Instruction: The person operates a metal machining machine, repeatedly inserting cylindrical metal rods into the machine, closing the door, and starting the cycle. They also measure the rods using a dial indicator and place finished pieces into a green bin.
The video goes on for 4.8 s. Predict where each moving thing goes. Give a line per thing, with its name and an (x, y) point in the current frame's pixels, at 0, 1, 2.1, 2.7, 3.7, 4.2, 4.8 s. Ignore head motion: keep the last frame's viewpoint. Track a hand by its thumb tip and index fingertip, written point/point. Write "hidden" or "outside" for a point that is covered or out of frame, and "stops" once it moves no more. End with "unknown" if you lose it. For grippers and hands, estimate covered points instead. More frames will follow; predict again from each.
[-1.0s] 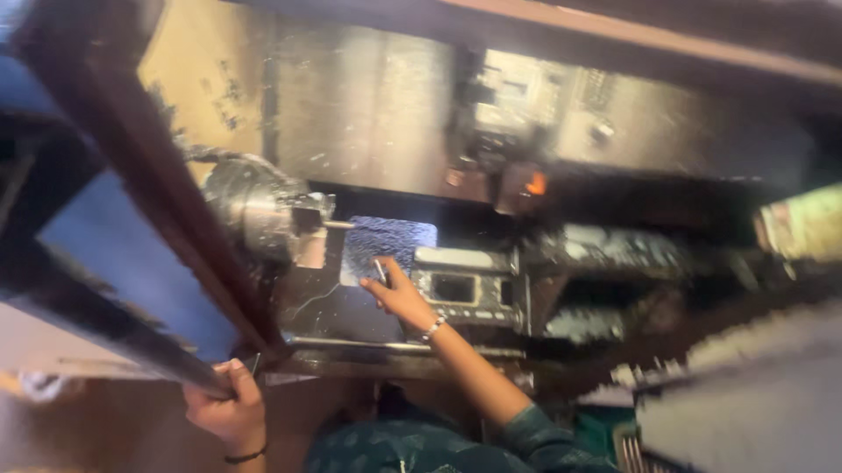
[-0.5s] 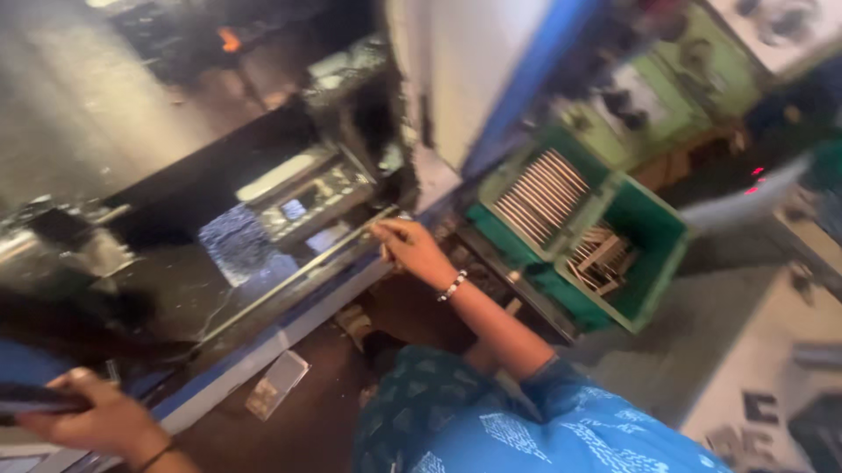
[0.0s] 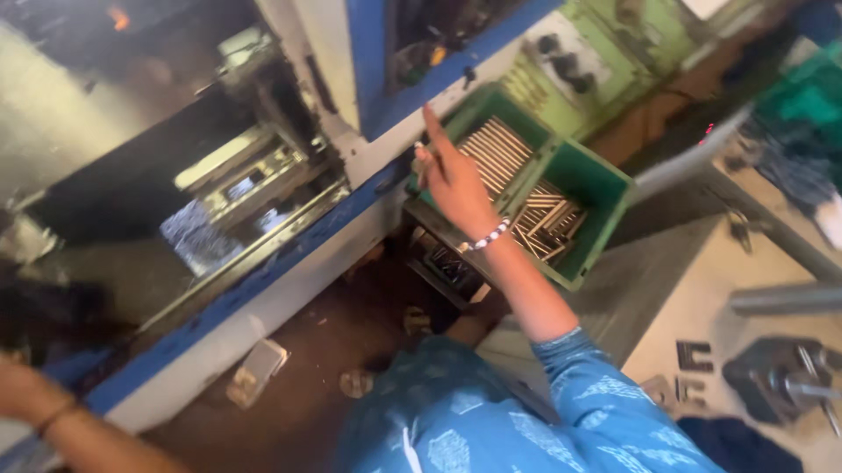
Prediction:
blue sliding machine door: (24, 344) (130, 214) hidden hidden hidden hidden hidden
cylindrical steel rod: (421, 160) (426, 197) (501, 372) (592, 422) (619, 413) (598, 421) (597, 436)
flat metal snap gauge: hidden hidden (644, 406) (647, 416) (638, 409) (651, 412) (643, 428)
left hand: outside/(4, 341) (217, 198)/(177, 199) (516, 345)/(530, 338) (597, 395)/(645, 395) (612, 392)/(616, 403) (616, 403)/(620, 412) (613, 418)/(611, 425)
right hand: (419, 152)/(429, 105) (425, 198)/(424, 187) (499, 370)/(499, 377) (596, 421)/(585, 425) (616, 412)/(616, 417) (597, 422)/(594, 417) (594, 422)/(589, 425)

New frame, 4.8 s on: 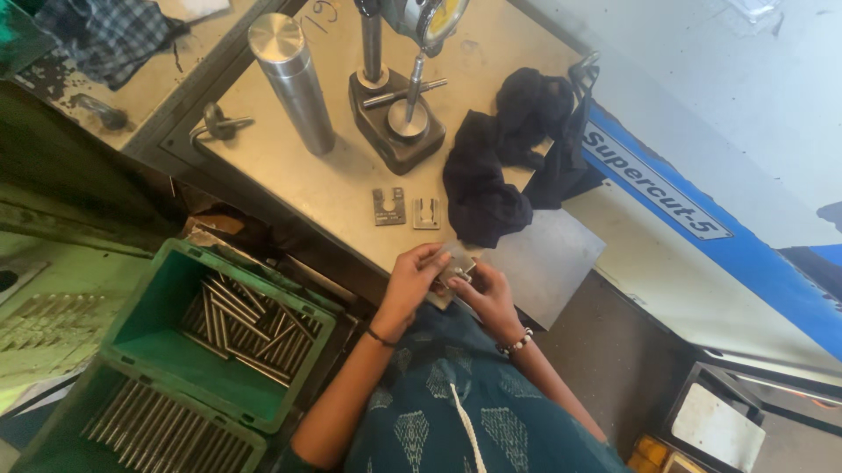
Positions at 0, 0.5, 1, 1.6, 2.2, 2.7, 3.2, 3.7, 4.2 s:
cylindrical steel rod: (464, 277) (503, 233) (439, 87) (475, 134) (492, 230) (465, 262) (462, 274) (467, 281) hidden
cylindrical steel rod: (404, 95) (404, 95) (404, 95) (462, 123) (463, 204) (441, 239) (434, 243) (443, 257) (423, 257)
flat metal snap gauge: (455, 263) (433, 241) (435, 253) (435, 253) (435, 253) hidden hidden hidden hidden
U-shaped metal snap gauge: (388, 205) (388, 205) (388, 202) (388, 198) (406, 222) (421, 252) (419, 245) (428, 251) (433, 247)
left hand: (445, 256)/(451, 251) (433, 239)/(427, 220) (423, 212)/(399, 179) (389, 203)/(379, 180) (401, 220)/(403, 205) (411, 223)/(423, 228) (415, 219)/(423, 230) (416, 222)/(422, 236) (418, 223)/(421, 237)
right hand: (453, 283)/(455, 281) (486, 228)/(478, 231) (421, 74)/(451, 32) (447, 113)/(442, 117) (482, 195)/(459, 198) (464, 222)/(448, 235) (462, 237)/(449, 242) (470, 266)/(442, 257) (432, 272)/(432, 279)

